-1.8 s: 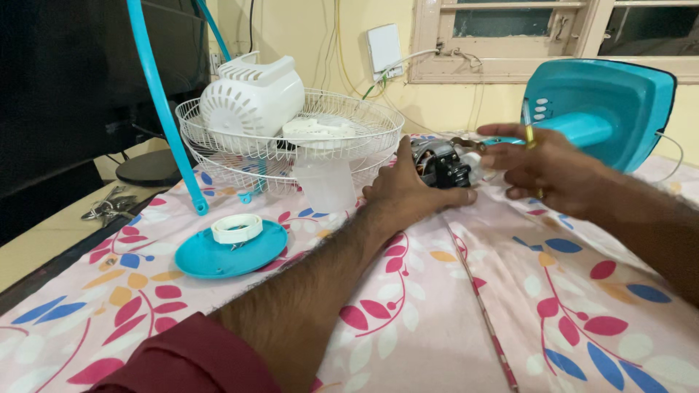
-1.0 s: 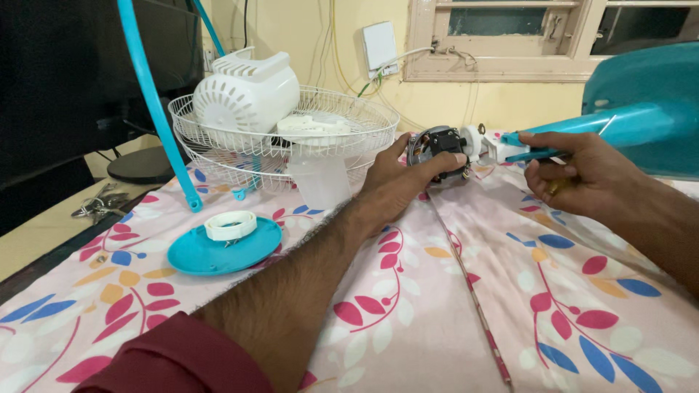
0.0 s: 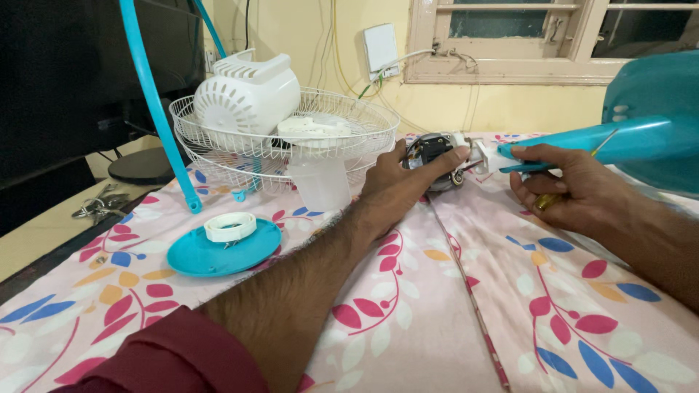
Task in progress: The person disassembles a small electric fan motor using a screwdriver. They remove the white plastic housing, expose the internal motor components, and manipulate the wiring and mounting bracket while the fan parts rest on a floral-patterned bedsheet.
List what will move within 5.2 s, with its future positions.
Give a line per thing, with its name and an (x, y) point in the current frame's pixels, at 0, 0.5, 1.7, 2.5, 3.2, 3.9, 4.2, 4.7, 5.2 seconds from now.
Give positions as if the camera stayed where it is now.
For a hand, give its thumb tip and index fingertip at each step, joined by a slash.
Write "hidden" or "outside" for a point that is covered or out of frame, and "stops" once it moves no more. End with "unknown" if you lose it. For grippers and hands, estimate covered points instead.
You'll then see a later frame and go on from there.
teal fan stand with attached motor: (584, 142) (583, 132) (586, 96) (586, 86) (585, 82) (582, 90) (580, 90) (582, 92) (585, 99)
yellow screwdriver: (552, 196) (561, 184) (591, 131) (581, 134) (567, 141) (563, 151) (563, 150) (568, 151) (558, 142)
left hand: (463, 157)/(436, 159) (454, 153)/(428, 158) (433, 148)/(438, 176) (420, 146)/(435, 167) (455, 161)/(427, 135) (422, 149)/(430, 149) (422, 172)/(425, 157) (426, 169)/(425, 158) (427, 150)/(422, 134)
right hand: (521, 155)/(533, 163) (512, 150)/(536, 159) (508, 136)/(550, 95) (494, 139)/(566, 86) (488, 139)/(570, 86) (480, 147)/(560, 97) (483, 147)/(559, 100) (481, 144)/(568, 93) (485, 136)/(509, 123)

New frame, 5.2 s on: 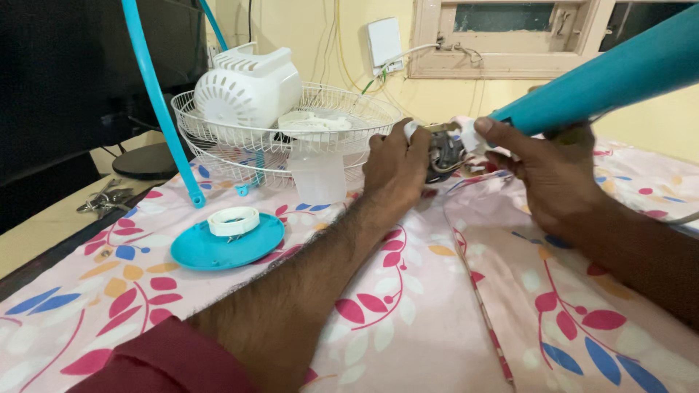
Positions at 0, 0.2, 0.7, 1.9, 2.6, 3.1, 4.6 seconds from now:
teal fan stand with attached motor: (590, 90) (593, 104) (599, 137) (625, 161) (637, 162) (634, 160) (596, 145)
yellow screwdriver: (562, 133) (551, 137) (534, 191) (537, 236) stops
left hand: (428, 143)/(423, 126) (428, 139)/(405, 127) (442, 150)/(418, 128) (436, 156)/(427, 125) (451, 154)/(429, 128) (452, 152)/(427, 130) (442, 183)/(412, 125)
right hand: (488, 128)/(512, 114) (477, 130)/(494, 139) (499, 167)/(491, 175) (456, 151)/(450, 146) (451, 144)/(445, 137) (450, 156)/(453, 137) (531, 131)/(516, 155)

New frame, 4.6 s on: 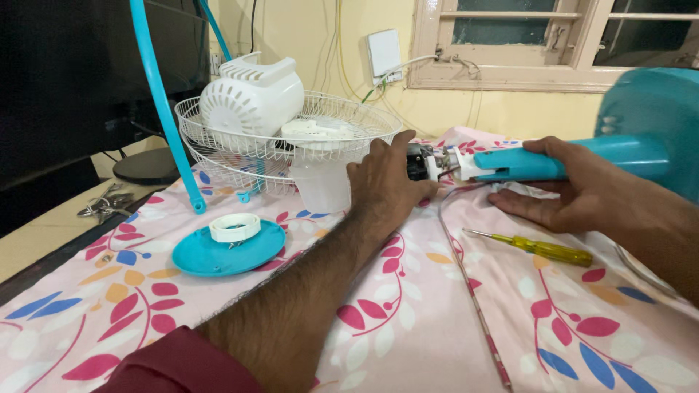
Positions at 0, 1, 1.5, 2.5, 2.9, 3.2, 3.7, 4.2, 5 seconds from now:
teal fan stand with attached motor: (590, 156) (563, 135) (558, 115) (569, 105) (569, 115) (568, 116) (562, 131) (560, 112) (556, 105)
left hand: (440, 191)/(411, 134) (449, 201)/(394, 144) (437, 209)/(385, 172) (459, 163)/(411, 140) (444, 186)/(395, 132) (439, 191)/(384, 137) (454, 203)/(392, 157) (458, 190)/(396, 149) (440, 172)/(411, 136)
right hand: (527, 141)/(512, 164) (502, 121)/(482, 142) (503, 122)/(503, 127) (523, 101)/(520, 114) (521, 121)/(519, 124) (519, 125)/(519, 127) (543, 143)/(515, 137) (520, 100)/(508, 120) (520, 102)/(517, 125)

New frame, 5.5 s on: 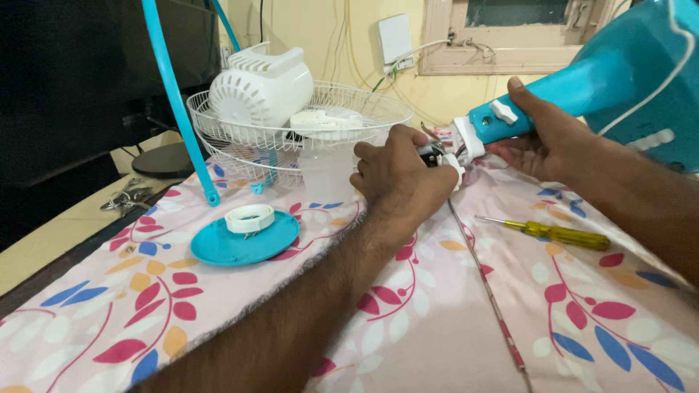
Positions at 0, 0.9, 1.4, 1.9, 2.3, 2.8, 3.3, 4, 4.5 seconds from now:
teal fan stand with attached motor: (568, 92) (581, 92) (588, 84) (587, 87) (588, 90) (587, 88) (588, 82) (599, 72) (592, 74)
yellow screwdriver: (552, 231) (546, 227) (533, 135) (531, 139) (529, 146) (514, 140) (531, 127) (548, 125) (528, 124)
left hand: (453, 172)/(417, 140) (482, 158)/(463, 121) (480, 158)/(477, 104) (479, 160)/(458, 129) (487, 151)/(459, 127) (484, 152)/(471, 124) (486, 151)/(473, 124) (486, 149)/(478, 112) (487, 149)/(478, 112)
right hand: (510, 82)/(499, 125) (549, 225)/(559, 227) (534, 143)/(556, 145) (537, 133)/(549, 148) (531, 139)/(524, 149) (513, 129)/(508, 143) (501, 130)/(532, 128) (525, 118)/(551, 115) (531, 112)/(539, 130)

